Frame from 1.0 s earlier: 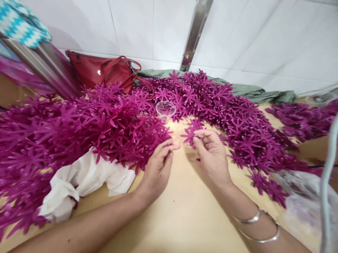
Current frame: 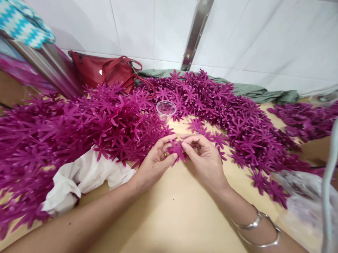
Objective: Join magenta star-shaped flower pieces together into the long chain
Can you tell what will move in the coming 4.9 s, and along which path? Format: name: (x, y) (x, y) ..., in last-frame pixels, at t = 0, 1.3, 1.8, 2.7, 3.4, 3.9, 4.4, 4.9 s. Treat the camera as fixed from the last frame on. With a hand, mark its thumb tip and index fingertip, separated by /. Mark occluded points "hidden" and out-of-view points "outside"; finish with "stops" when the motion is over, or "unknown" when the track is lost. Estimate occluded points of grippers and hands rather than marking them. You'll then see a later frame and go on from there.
magenta star-shaped flower piece: (177, 150) (166, 144) (170, 144) hidden hidden hidden hidden hidden
small stack of magenta flower pieces: hidden hidden hidden hidden hidden hidden (204, 135) (185, 137)
left hand: (181, 152)/(178, 136) (160, 136)/(166, 134) (178, 149)/(172, 136) (154, 137)/(153, 135) (188, 159)/(191, 146) (173, 147)/(168, 147) (195, 172)/(200, 164) (180, 140)/(179, 132)
right hand: (184, 142)/(183, 143) (189, 137)/(193, 132) (176, 149)/(174, 140) (199, 131)/(194, 132) (214, 161)/(208, 158) (197, 142)/(192, 142) (207, 142)/(200, 140) (190, 135)/(187, 139)

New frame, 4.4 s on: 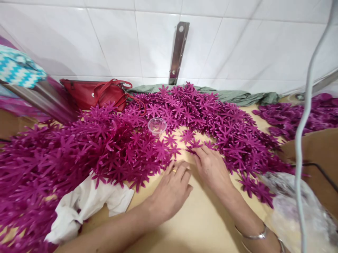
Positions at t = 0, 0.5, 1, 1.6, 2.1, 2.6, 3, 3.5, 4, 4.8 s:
small stack of magenta flower pieces: (194, 146) (176, 152) (173, 152) (172, 155) (167, 170) (173, 175) (182, 190) (174, 176) (166, 164) (175, 193)
left hand: (189, 184)/(193, 175) (172, 157)/(171, 147) (173, 155)/(170, 150) (174, 157)/(173, 146) (164, 152)/(175, 170) (187, 172)/(189, 171) (192, 176)/(197, 177) (167, 154)/(166, 178) (169, 149)/(170, 149) (180, 171)/(182, 168)
right hand: (197, 153)/(192, 151) (180, 152)/(179, 154) (192, 145)/(187, 142) (176, 156)/(178, 152) (191, 148)/(189, 144) (189, 148)/(187, 147) (189, 148)/(184, 146) (180, 155)/(173, 147) (187, 147)/(178, 141) unknown

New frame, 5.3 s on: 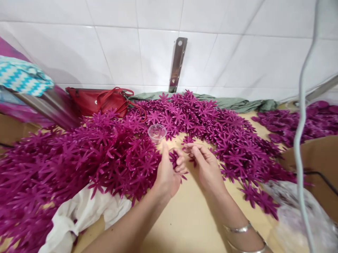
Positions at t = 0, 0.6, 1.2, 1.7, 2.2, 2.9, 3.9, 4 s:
left hand: (169, 139)/(179, 156) (165, 143)/(177, 142) (176, 151)/(183, 143) (179, 152)/(181, 144) (175, 150)/(178, 143) (179, 152)/(178, 147) (185, 155)/(183, 146) (185, 155)/(183, 146)
right hand: (193, 146)/(186, 145) (178, 158)/(180, 150) (179, 157)/(176, 157) (182, 155)/(181, 157) (179, 157)/(178, 155) (185, 155)/(182, 152) (189, 151)/(188, 152) (190, 151)/(187, 153)

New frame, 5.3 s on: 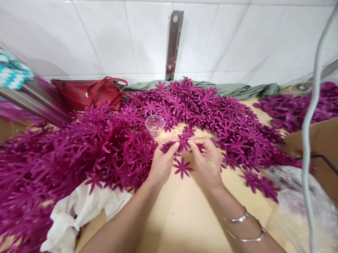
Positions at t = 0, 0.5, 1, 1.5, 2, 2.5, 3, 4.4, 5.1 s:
small stack of magenta flower pieces: (168, 147) (169, 146) (169, 148) (170, 148) (170, 148) (168, 147) (172, 144) (171, 134) (170, 150)
magenta star-shaped flower piece: (182, 168) (182, 168) (182, 168) (182, 168) (182, 168) (182, 168) (182, 168) (181, 168) (182, 149)
left hand: (181, 143)/(175, 142) (181, 143)/(176, 143) (179, 142)/(178, 142) (182, 143)/(180, 142) (181, 142)/(180, 143) (177, 141)/(174, 143) (172, 137)/(168, 139) (163, 124)/(160, 125) (180, 145)/(177, 144)
right hand: (191, 141)/(189, 143) (186, 142)/(183, 142) (186, 142)/(184, 138) (184, 144)/(182, 143) (185, 143)/(182, 144) (195, 136)/(195, 139) (192, 139)/(196, 131) (173, 149)/(173, 154) (209, 131)/(196, 129)

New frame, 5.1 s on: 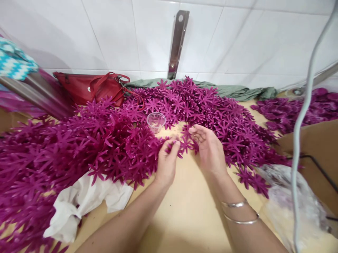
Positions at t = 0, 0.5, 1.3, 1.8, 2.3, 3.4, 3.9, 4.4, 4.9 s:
magenta star-shaped flower piece: hidden hidden hidden hidden hidden (203, 143) (179, 161) stops
left hand: (181, 142)/(177, 141) (180, 139)/(177, 139) (181, 140)/(178, 144) (177, 137)/(172, 139) (175, 135)/(171, 136) (170, 133)/(165, 134) (176, 137)/(171, 138) (179, 139)/(175, 141) (167, 137)/(166, 134)
right hand: (209, 130)/(196, 127) (182, 142)/(182, 143) (180, 144)/(180, 142) (199, 133)/(199, 134) (188, 141)/(191, 131) (193, 136)/(194, 142) (186, 139)/(183, 136) (185, 141)/(187, 138) (192, 136)/(193, 145)

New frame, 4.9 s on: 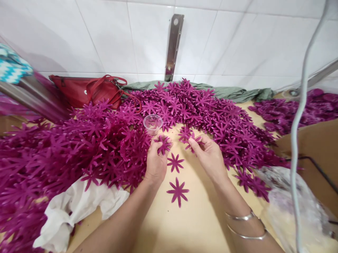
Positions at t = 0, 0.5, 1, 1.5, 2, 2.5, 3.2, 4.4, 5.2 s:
small stack of magenta flower pieces: (164, 145) (171, 142) (181, 138) (182, 140) (173, 141) (168, 138) (168, 139) (168, 143) (172, 142)
magenta star-shaped flower piece: (194, 141) (182, 157) (182, 157) (182, 157) (182, 157) (182, 157) (182, 157) (182, 157) hidden
magenta star-shaped flower piece: hidden hidden hidden hidden (195, 137) (195, 138) (193, 155) (190, 178) (190, 178)
left hand: (163, 139)/(163, 136) (175, 139)/(173, 137) (178, 141)/(178, 143) (182, 145)/(180, 143) (174, 141)/(169, 144) (174, 142)/(160, 126) (173, 139)/(173, 143) (179, 145)/(178, 144) (177, 149)/(169, 137)
right hand: (189, 138)/(191, 147) (178, 146)/(182, 137) (186, 141)/(189, 135) (189, 139)/(186, 141) (197, 135)/(199, 135) (193, 136)/(193, 135) (189, 138)/(192, 155) (199, 134)/(199, 155) (192, 135)/(187, 147)

